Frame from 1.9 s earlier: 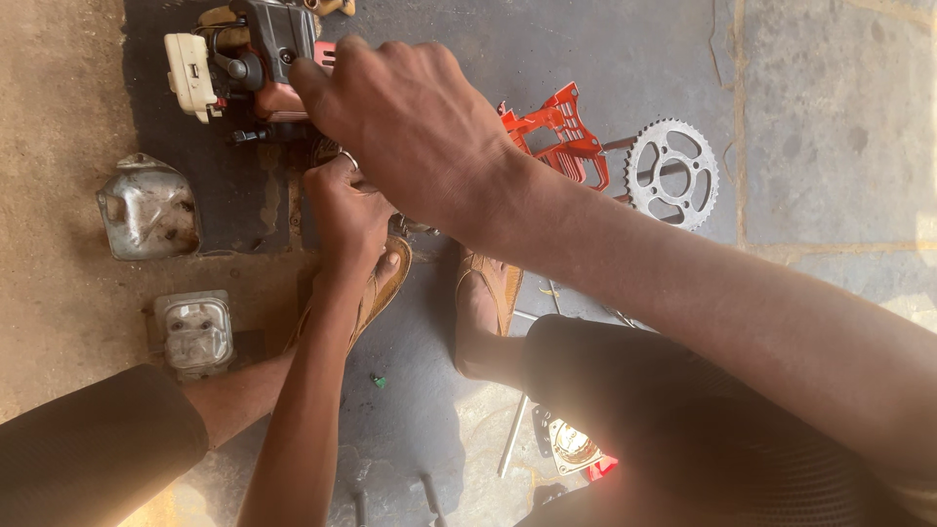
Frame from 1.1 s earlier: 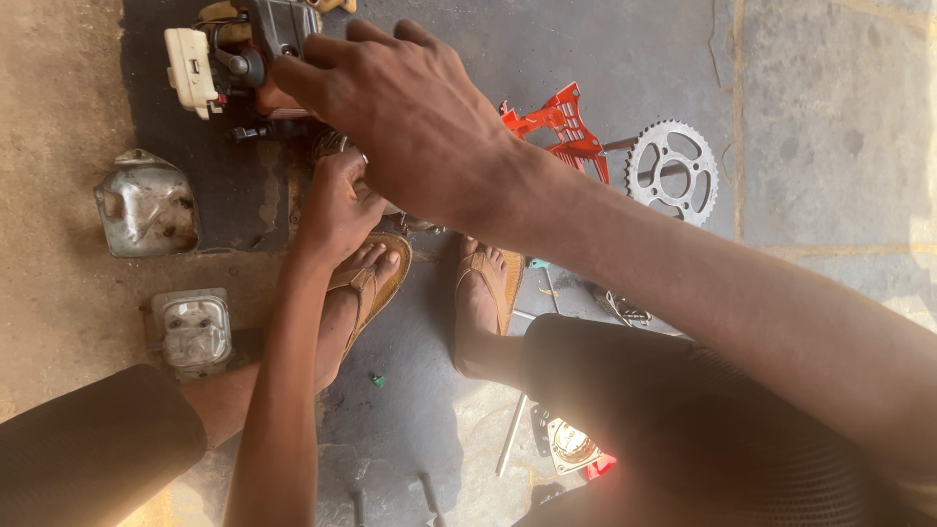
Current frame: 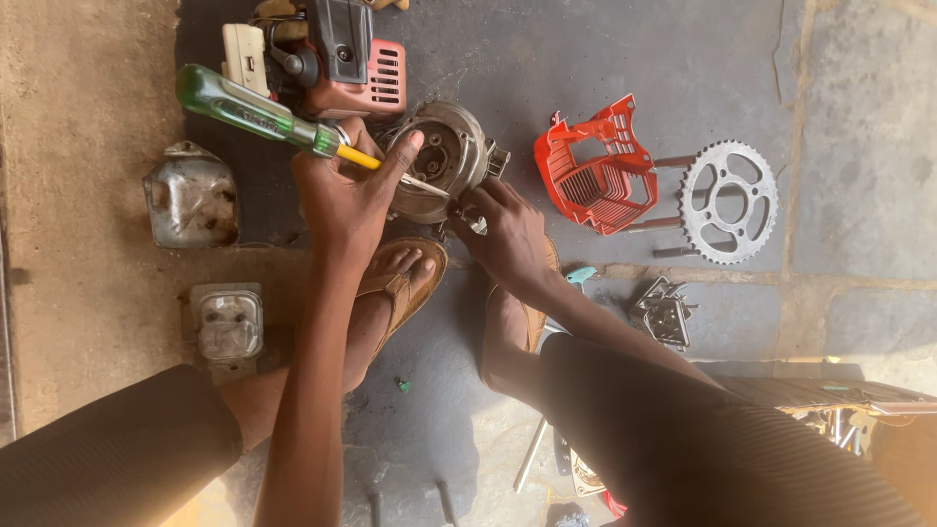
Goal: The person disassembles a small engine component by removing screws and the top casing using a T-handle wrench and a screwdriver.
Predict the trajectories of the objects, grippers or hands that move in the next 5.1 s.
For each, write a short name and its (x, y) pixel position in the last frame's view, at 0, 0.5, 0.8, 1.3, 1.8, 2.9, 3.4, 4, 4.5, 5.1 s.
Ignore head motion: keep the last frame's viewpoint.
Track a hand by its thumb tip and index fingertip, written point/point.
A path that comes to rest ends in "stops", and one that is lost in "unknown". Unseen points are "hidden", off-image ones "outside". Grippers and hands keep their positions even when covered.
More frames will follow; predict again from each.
green and yellow screwdriver: (315, 139) (162, 108) (61, 155) (106, 209) (202, 205) (50, 250) (68, 264) (58, 263) (35, 245) (37, 255)
round metal engine casing: (436, 161) (436, 161) (436, 161) (436, 161) (437, 166) (350, 240) (263, 235) (237, 212) (234, 175) (234, 175)
dented silver metal cover: (192, 198) (192, 198) (192, 198) (192, 198) (192, 198) (192, 198) (192, 198) (161, 177) (143, 148) (143, 148)
left hand: (415, 136)/(364, 181) (288, 63)/(272, 117) (161, 64)/(166, 119) (157, 129)/(158, 179) (287, 131)/(272, 166) (148, 139)/(126, 191) (68, 161)/(63, 231) (92, 165)/(82, 238) (39, 145)/(41, 223) (55, 163)/(50, 231)
right hand: (451, 216)/(461, 207) (397, 277)/(387, 264) (338, 281)/(327, 270) (398, 245)/(387, 186) (434, 253)/(401, 133) (388, 253)/(395, 221) (302, 221)/(328, 218) (277, 220)/(295, 209) (323, 251)/(312, 228) (318, 289)/(307, 256)

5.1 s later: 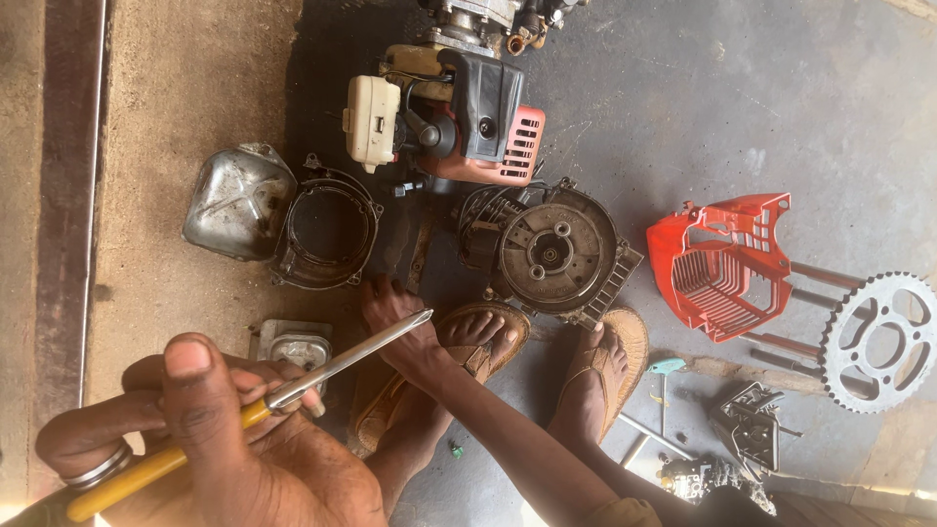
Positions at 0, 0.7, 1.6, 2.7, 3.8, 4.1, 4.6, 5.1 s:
green and yellow screwdriver: (164, 461) (159, 466) (208, 431) (660, 336) (671, 331) (617, 242) (645, 327) (636, 384)
small engine block with flywheel: (548, 250) (548, 250) (548, 250) (548, 250) (548, 250) (549, 247) (609, 288) (666, 297)
left hand: (193, 351)/(169, 396) (189, 355)/(157, 411) (313, 308)/(262, 364) (537, 307)/(474, 194) (438, 220)/(460, 221) (445, 242)/(467, 236) (534, 232)/(545, 232) (638, 234)/(628, 233)
right hand: (378, 320)/(371, 283) (338, 306)/(350, 304) (411, 239)/(377, 250) (659, 349)/(662, 343) (650, 334)/(649, 331) (599, 239)/(602, 214) (629, 325)/(626, 328) (626, 404)/(617, 392)

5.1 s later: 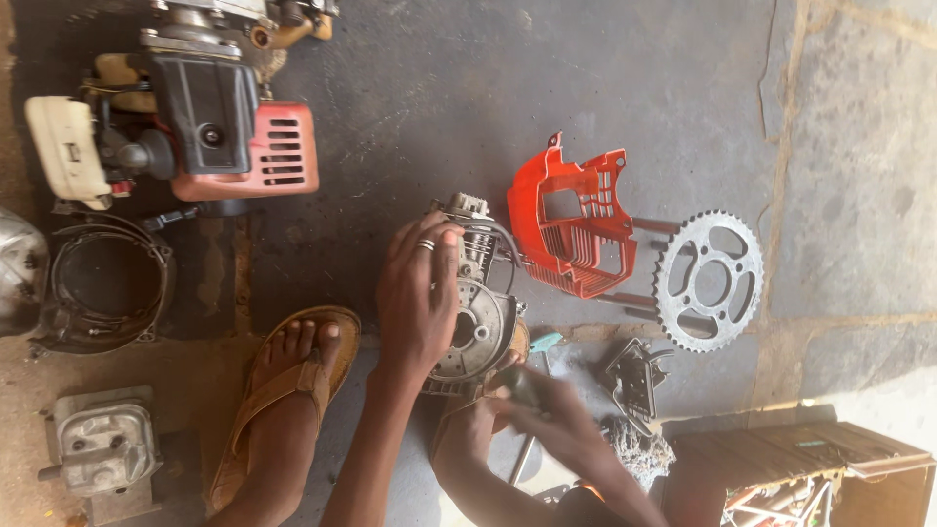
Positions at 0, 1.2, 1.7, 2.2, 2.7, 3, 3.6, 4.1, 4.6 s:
green and yellow screwdriver: (512, 385) (619, 300) (562, 288) (548, 276) (566, 260) (589, 255) (603, 266) (598, 264) (573, 323)
small engine block with flywheel: (468, 305) (457, 305) (446, 305) (433, 306) (444, 283) (454, 291) (466, 284) (467, 283) (476, 287)
left hand: (448, 235)/(456, 232) (455, 241)/(455, 234) (455, 233)/(457, 230) (436, 237)/(446, 230) (507, 236)/(498, 216) (485, 260)/(482, 213) (473, 249)/(480, 231) (471, 243)/(477, 230) (485, 210)/(474, 198)
right hand: (500, 410)/(497, 396) (732, 278)/(637, 328) (591, 258)/(571, 265) (531, 273)/(563, 299) (587, 276)/(590, 279) (588, 250)/(592, 259) (619, 287)/(599, 258) (643, 263)/(612, 245) (633, 377)/(638, 356)

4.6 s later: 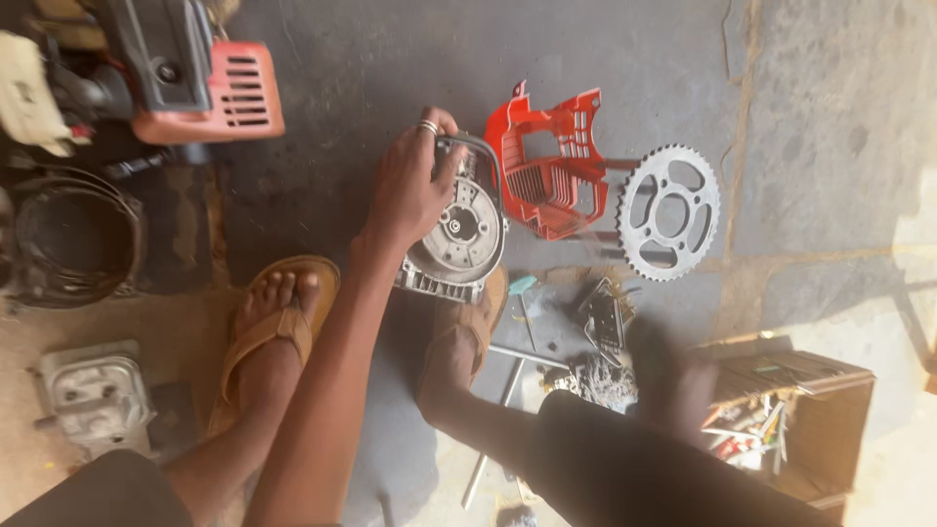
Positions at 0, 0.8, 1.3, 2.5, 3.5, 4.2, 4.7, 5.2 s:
green and yellow screwdriver: (553, 266) (524, 343) stops
small engine block with flywheel: (454, 222) (438, 184) (434, 240) (429, 229) (408, 214) (408, 210) (409, 210) (416, 205)
steel T-handle wrench: hidden hidden hidden outside (615, 206) (625, 196) (610, 187) (601, 181)
left hand: (460, 152)/(449, 141) (483, 218)/(453, 132) (450, 284)/(435, 221) (463, 270)/(438, 202) (458, 237)/(423, 157) (457, 237)/(425, 155) (453, 240)/(407, 148) (451, 242)/(411, 159)
right hand: (611, 312)/(615, 292) (468, 295)/(473, 278) (451, 302)/(478, 283) (923, 333)/outside (744, 152)/(732, 169) (762, 160)/(746, 164) (655, 170)/(666, 153) (674, 125)/(713, 99)

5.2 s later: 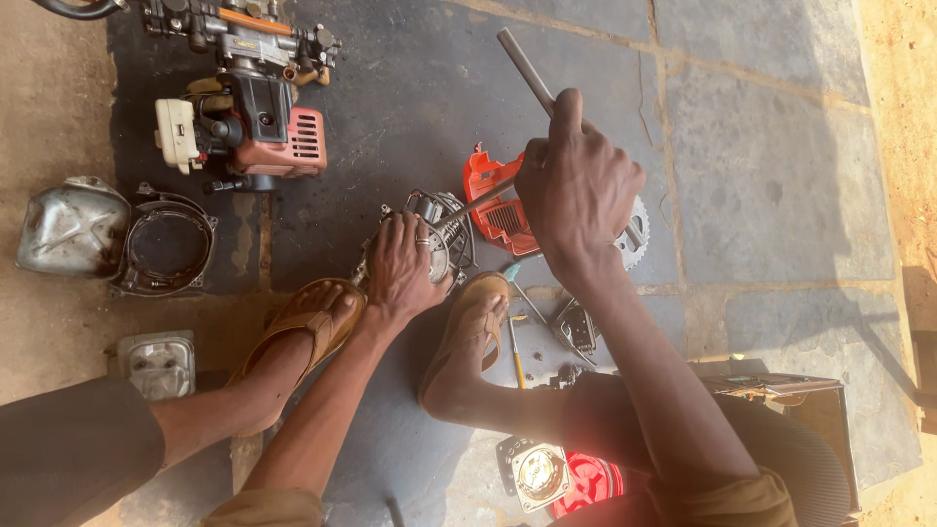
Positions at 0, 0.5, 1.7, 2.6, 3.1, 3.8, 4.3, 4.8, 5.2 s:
steel T-handle wrench: (527, 176) (521, 170) (539, 151) (531, 178) (531, 180) (543, 162) (539, 177) (574, 154) (560, 172)
left hand: (448, 273)/(415, 213) (453, 273)/(404, 206) (449, 280)/(416, 207) (448, 280)/(414, 208) (447, 278)/(412, 204) (447, 280)/(411, 214) (440, 286)/(421, 224) (421, 293)/(418, 239) (418, 289)/(417, 230)
right hand: (559, 141)/(570, 122) (553, 133)/(563, 110) (577, 132)/(548, 176) (525, 152)/(562, 98) (549, 147)/(523, 185) (588, 160)/(537, 121) (580, 147)/(550, 173) (593, 157)/(551, 175) (613, 188)/(526, 184)

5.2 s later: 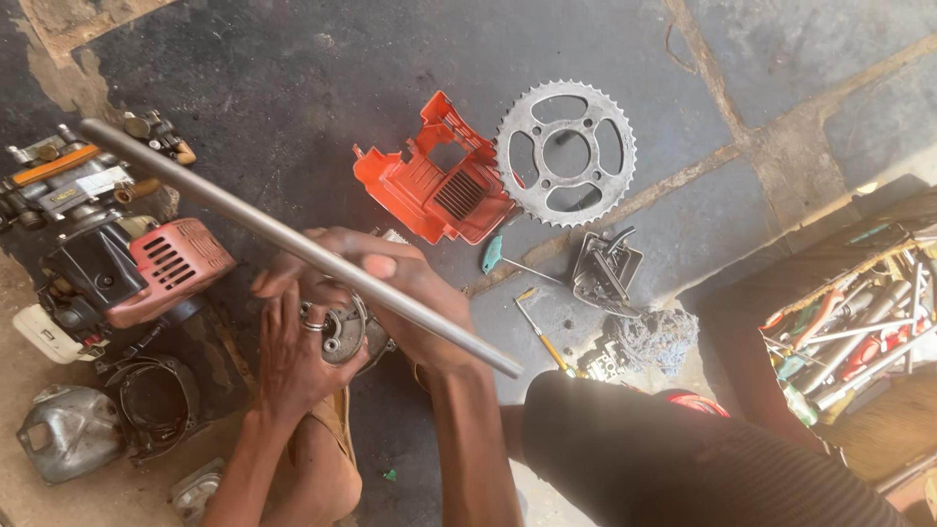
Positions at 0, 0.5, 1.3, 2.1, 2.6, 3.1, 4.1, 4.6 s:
small engine block with flywheel: (340, 315) (344, 308) (342, 307) (351, 307) (345, 312) (348, 304) (353, 301) (355, 300)
steel T-handle wrench: (315, 261) (368, 247) (420, 256) (441, 249) (466, 263) (490, 250) (491, 310) (504, 286)
left hand: (364, 344)/(327, 289) (390, 317)/(321, 273) (375, 347)/(331, 276) (404, 341)/(334, 289) (382, 342)/(359, 298) (385, 340)/(375, 309) (384, 331)/(357, 289) (392, 327)/(361, 278)
right hand: (388, 261)/(302, 278) (410, 271)/(349, 284) (498, 224)/(432, 282) (514, 216)/(437, 288) (501, 200)/(471, 254) (489, 277)/(492, 212) (549, 293)/(485, 284) (557, 304)/(516, 258)

